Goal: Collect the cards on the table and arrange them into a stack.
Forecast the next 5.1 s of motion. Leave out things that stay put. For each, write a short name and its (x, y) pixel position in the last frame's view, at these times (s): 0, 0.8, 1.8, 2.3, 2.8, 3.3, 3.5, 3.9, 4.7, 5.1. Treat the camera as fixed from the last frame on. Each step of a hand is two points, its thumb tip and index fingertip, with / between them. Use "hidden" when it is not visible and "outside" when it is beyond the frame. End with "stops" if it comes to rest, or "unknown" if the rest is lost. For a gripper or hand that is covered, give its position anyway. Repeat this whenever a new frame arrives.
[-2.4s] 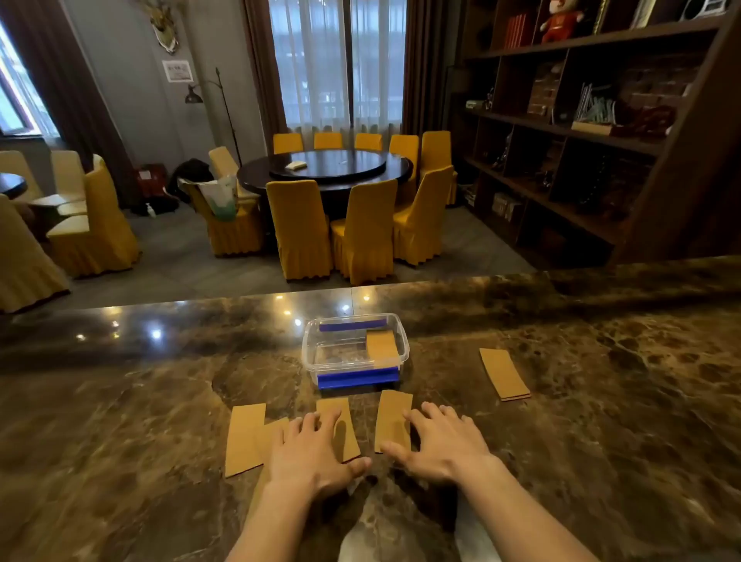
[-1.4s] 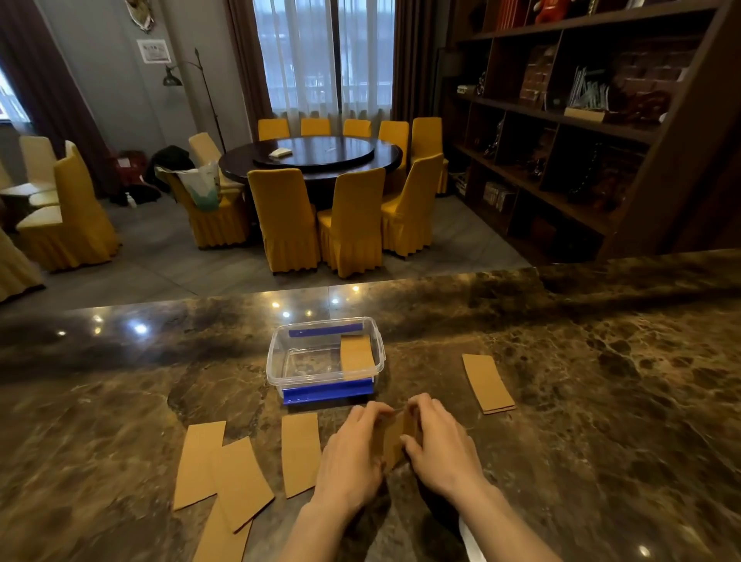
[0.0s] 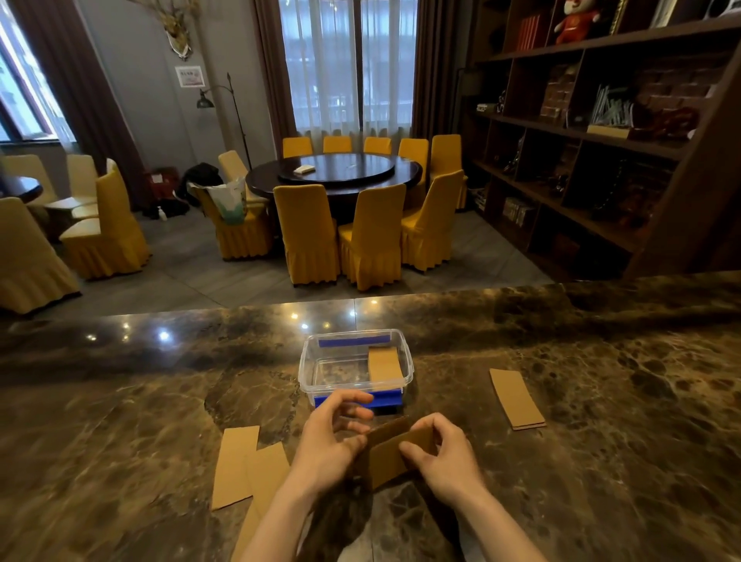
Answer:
brown cardboard card stack: (399, 457) (394, 469) (393, 472) (387, 478) (390, 479) (392, 478) (385, 479) (384, 479) (400, 474) (388, 483)
brown cardboard card: (388, 432) (357, 474) hidden hidden hidden hidden hidden hidden hidden hidden
brown cardboard card: (270, 473) hidden (382, 451) hidden hidden hidden hidden hidden hidden hidden
brown cardboard card: (234, 466) (234, 466) (234, 466) (253, 440) (301, 425) (387, 451) (375, 457) (371, 456) hidden hidden
brown cardboard card: (248, 533) (248, 533) (248, 533) (248, 533) (248, 533) (248, 533) (248, 533) (259, 530) (395, 452) hidden
left hand: (357, 445)/(370, 405) (307, 432)/(282, 410) (356, 457)/(368, 426) (263, 443)/(241, 413) (274, 442)/(286, 415) (355, 459)/(374, 442) (324, 455)/(321, 429) (294, 526)/(257, 480) (368, 451)/(395, 429) (358, 448)/(371, 417)
right hand: (403, 443)/(409, 434) (411, 452)/(405, 445) (410, 460)/(403, 445) (410, 465)/(404, 452) (408, 468)/(403, 452) (413, 469)/(407, 429) (412, 469)/(403, 447) (409, 467)/(401, 448) (408, 477)/(407, 441) (410, 477)/(403, 460)

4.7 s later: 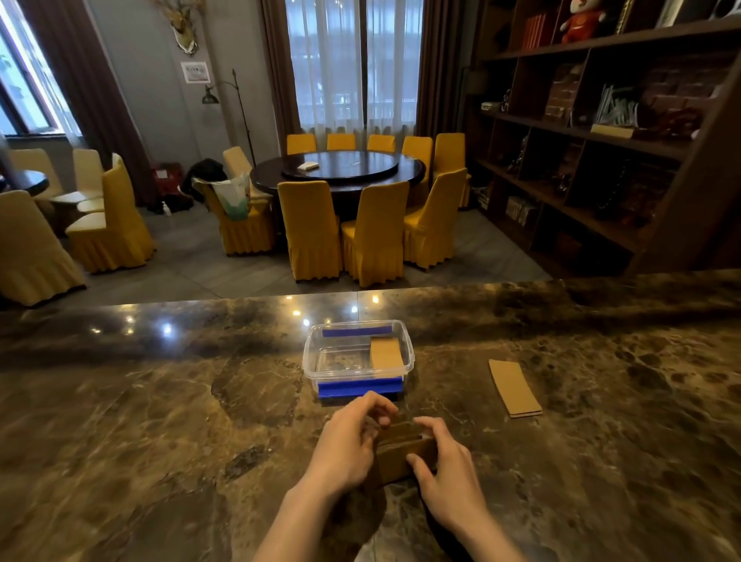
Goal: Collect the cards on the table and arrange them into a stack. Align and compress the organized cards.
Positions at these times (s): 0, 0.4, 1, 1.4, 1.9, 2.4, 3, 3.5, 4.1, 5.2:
brown cardboard card stack: (401, 454) (389, 463) (337, 477) (334, 487) (366, 471) (366, 470) (379, 465) (472, 386) (514, 377) (521, 362)
left hand: (370, 433)/(396, 412) (360, 429)/(373, 400) (252, 469)/(247, 439) (302, 469)/(300, 444) (319, 479)/(320, 444) (339, 446)/(342, 438) (346, 442)/(358, 449) (468, 395)/(458, 380) (521, 379)/(500, 380) (523, 385)/(517, 354)
right hand: (408, 458)/(407, 424) (410, 458)/(403, 442) (366, 465)/(358, 450) (360, 476)/(356, 459) (393, 462)/(389, 441) (383, 475)/(388, 446) (381, 474)/(387, 447) (485, 389)/(490, 359) (507, 362)/(510, 342) (536, 328)/(516, 339)

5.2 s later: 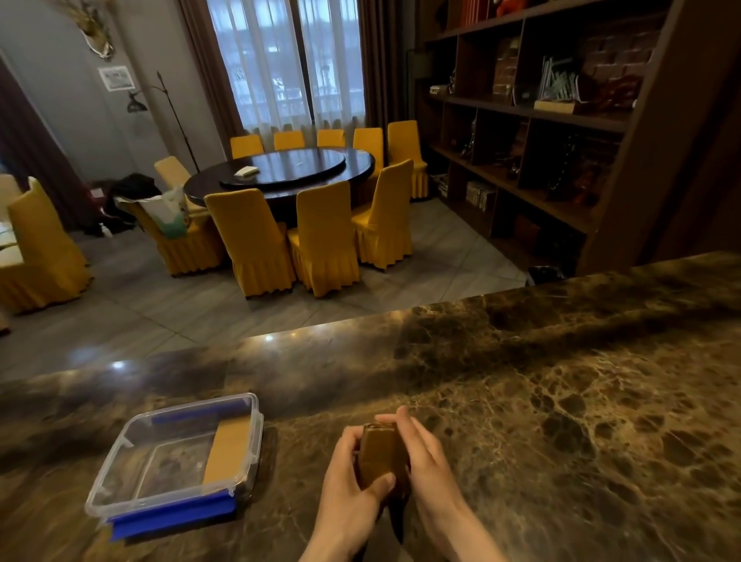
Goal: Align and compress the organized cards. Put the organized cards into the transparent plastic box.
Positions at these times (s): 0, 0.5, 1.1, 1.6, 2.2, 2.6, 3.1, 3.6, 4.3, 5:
brown cardboard card stack: (382, 457) (357, 469) (367, 460) (359, 471) (352, 473) (340, 483) (349, 478) (344, 481) (345, 480) (353, 467)
left hand: (392, 484)/(384, 439) (340, 425)/(340, 410) (344, 431)/(370, 424) (361, 496)/(348, 447) (336, 475)/(347, 424) (315, 464)/(304, 437) (303, 442)/(317, 431) (299, 465)/(314, 452) (354, 476)/(356, 446) (347, 470)/(347, 445)
right hand: (395, 410)/(374, 424) (371, 422)/(354, 443) (379, 429)/(352, 443) (383, 429)/(364, 461) (354, 432)/(355, 450) (371, 444)/(366, 463) (375, 438)/(367, 466) (369, 436)/(365, 464) (372, 443)/(365, 466) (376, 425)/(366, 442)

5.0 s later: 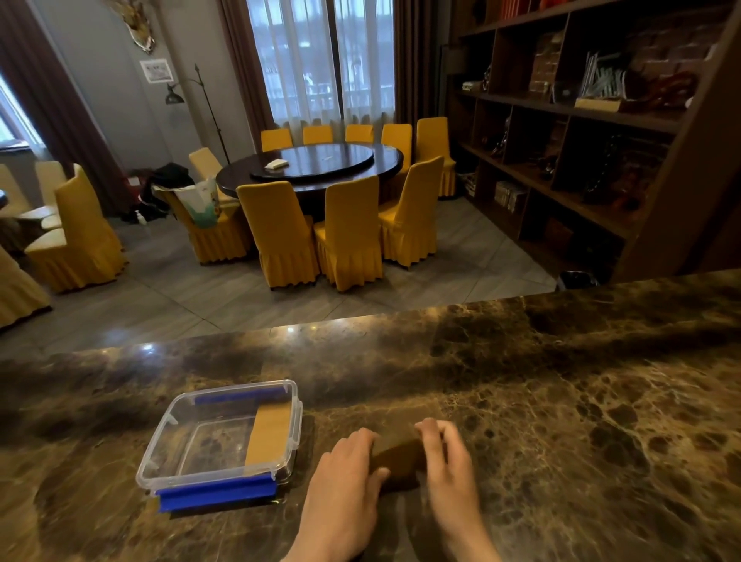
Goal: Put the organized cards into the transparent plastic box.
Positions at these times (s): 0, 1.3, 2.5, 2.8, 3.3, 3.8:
brown cardboard card stack: (398, 460) (239, 403) (220, 423) (223, 424) (230, 426) (234, 430)
left hand: (391, 463)/(392, 438) (220, 397)/(211, 374) (212, 427)/(204, 408) (222, 431)/(202, 399) (230, 427)/(214, 401) (233, 429)/(237, 407)
right hand: (424, 420)/(410, 436) (254, 403)/(263, 379) (230, 426)/(236, 408) (228, 415)/(236, 410) (234, 421)/(246, 403) (243, 419)/(252, 404)

